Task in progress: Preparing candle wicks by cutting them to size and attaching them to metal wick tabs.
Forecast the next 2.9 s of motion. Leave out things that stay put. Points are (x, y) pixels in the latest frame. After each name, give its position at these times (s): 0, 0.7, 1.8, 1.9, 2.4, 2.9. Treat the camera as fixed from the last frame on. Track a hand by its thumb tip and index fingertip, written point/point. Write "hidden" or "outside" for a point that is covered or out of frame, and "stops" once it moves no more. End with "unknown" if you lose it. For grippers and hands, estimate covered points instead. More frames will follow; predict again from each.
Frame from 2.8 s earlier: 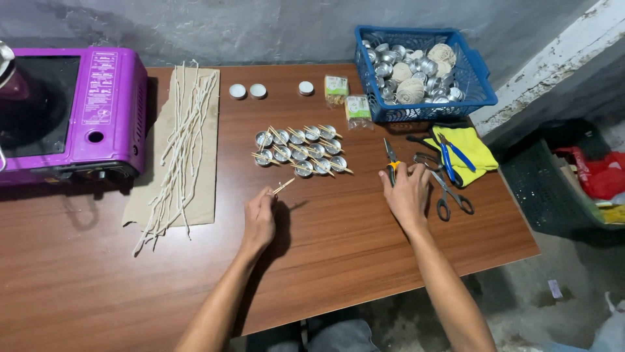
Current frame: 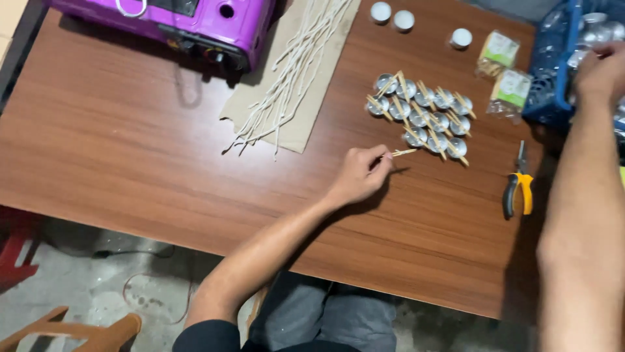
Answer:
wooden stick wick holder with wick: (402, 153) (372, 117) (393, 150) (393, 153) (401, 136) (400, 135)
aluminum tealight cup: hidden (422, 156) (400, 138) stops
left hand: (388, 157)/(381, 171) (360, 128)/(362, 145) (379, 148)/(373, 165) (379, 148)/(373, 165) (371, 135)/(374, 148) (374, 140)/(376, 151)
right hand: (595, 53)/(594, 45) (430, 149)/(431, 142) (406, 156)/(405, 149) (407, 160)/(405, 154) (416, 154)/(419, 146) (408, 153)/(414, 144)

